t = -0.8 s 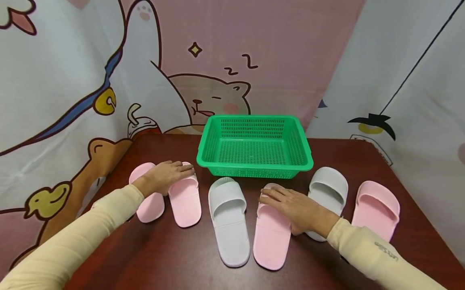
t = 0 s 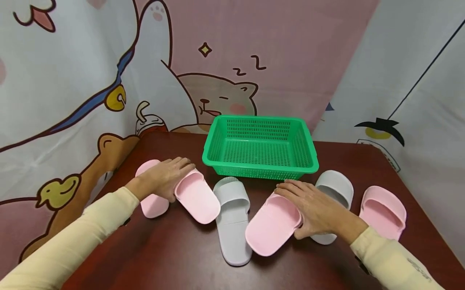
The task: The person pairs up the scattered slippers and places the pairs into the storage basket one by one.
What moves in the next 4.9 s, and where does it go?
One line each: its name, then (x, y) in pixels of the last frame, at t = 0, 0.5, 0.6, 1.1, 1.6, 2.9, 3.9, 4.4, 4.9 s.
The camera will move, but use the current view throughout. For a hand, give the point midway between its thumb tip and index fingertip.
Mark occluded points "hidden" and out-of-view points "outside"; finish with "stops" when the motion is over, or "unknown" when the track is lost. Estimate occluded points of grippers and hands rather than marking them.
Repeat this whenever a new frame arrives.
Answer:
pink slipper: (195, 195) (200, 200) (202, 201) (215, 201) (220, 203) (241, 205) (234, 204) (228, 196) (228, 186)
pink slipper: (276, 222) (271, 215) (269, 211) (264, 206) (261, 204) (260, 204) (257, 203) (254, 192) (253, 184)
left hand: (191, 183) (195, 191) (198, 192) (212, 201) (225, 203) (248, 209) (239, 206) (235, 200) (234, 188)
right hand: (289, 211) (284, 210) (284, 207) (279, 205) (276, 204) (263, 202) (299, 159) (312, 159) (313, 160)

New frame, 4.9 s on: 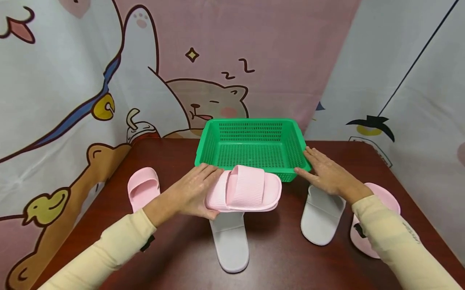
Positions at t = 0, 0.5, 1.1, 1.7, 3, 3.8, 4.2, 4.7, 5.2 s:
pink slipper: (221, 192) (220, 169) (226, 148) (236, 146) (240, 161) stops
pink slipper: (246, 188) (245, 168) (250, 143) (255, 142) (256, 160) stops
left hand: (227, 193) (226, 171) (233, 150) (242, 149) (244, 159) (247, 150) (235, 150) (227, 181) (225, 209)
right hand: (306, 161) (304, 161) (304, 161) (303, 161) (302, 161) (307, 159) (308, 169) (320, 181) (340, 193)

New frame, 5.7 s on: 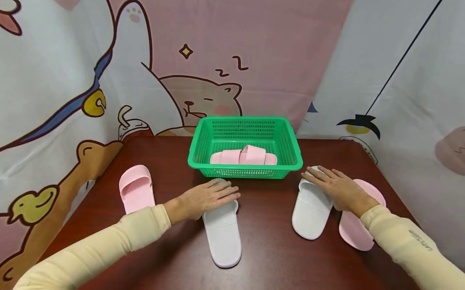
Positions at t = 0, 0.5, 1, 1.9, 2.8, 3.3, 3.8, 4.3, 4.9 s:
white slipper: (222, 222) (221, 222) (221, 222) (228, 220) (236, 214) (229, 209) (230, 206) (234, 204) (237, 210)
white slipper: (314, 204) (312, 204) (309, 204) (297, 207) (280, 205) (272, 205) (265, 205) (261, 204) (258, 209)
left hand: (224, 203) (223, 203) (223, 205) (221, 204) (225, 206) (230, 207) (234, 206) (239, 204) (243, 209)
right hand: (325, 188) (324, 190) (324, 192) (314, 202) (302, 207) (295, 209) (286, 208) (278, 207) (268, 210)

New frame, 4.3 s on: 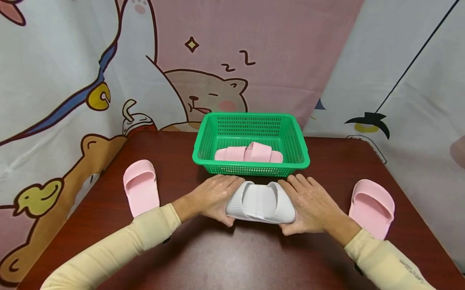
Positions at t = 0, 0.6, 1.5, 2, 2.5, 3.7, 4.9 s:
white slipper: (239, 202) (244, 207) (245, 211) (244, 205) (238, 206) (238, 165) (240, 131)
white slipper: (267, 202) (265, 207) (264, 211) (264, 204) (261, 203) (261, 163) (256, 128)
left hand: (244, 202) (248, 207) (249, 213) (247, 207) (241, 207) (242, 165) (244, 131)
right hand: (284, 206) (274, 209) (271, 212) (270, 202) (292, 159) (304, 159) (301, 159)

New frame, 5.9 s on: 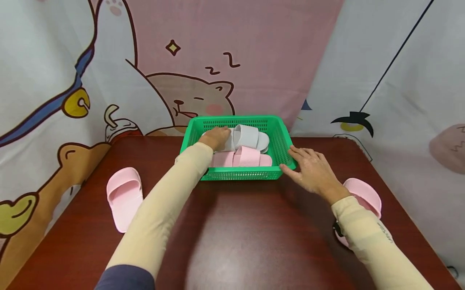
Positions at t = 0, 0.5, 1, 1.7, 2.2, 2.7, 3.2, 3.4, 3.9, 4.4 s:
pink slipper: (363, 201) (363, 201) (363, 201) (363, 201) (363, 201) (363, 201) (363, 201) (363, 201) (361, 213) (355, 215)
left hand: (232, 138) (233, 137) (229, 138) (230, 153) (213, 166) (171, 167) (137, 179) (133, 183) (129, 184) (129, 186)
right hand: (290, 158) (291, 158) (291, 157) (273, 167) (283, 179) (321, 180) (358, 185) (361, 190) (364, 191) (364, 194)

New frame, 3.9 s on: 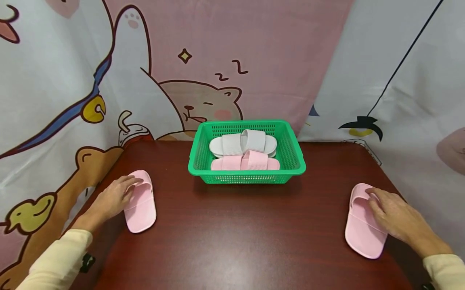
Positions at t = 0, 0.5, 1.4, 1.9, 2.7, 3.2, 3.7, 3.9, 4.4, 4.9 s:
pink slipper: (139, 202) (140, 202) (146, 199) (147, 200) (147, 199) (149, 201) (162, 204) (171, 209) (206, 220) (221, 221)
pink slipper: (366, 221) (362, 222) (349, 216) (338, 218) (336, 216) (335, 214) (323, 223) (319, 228) (281, 239) (260, 234)
left hand: (143, 187) (143, 189) (139, 186) (145, 187) (143, 191) (146, 192) (156, 201) (165, 207) (196, 219) (212, 219)
right hand: (372, 196) (372, 199) (375, 204) (367, 204) (364, 209) (366, 212) (349, 222) (340, 222) (312, 218) (294, 220)

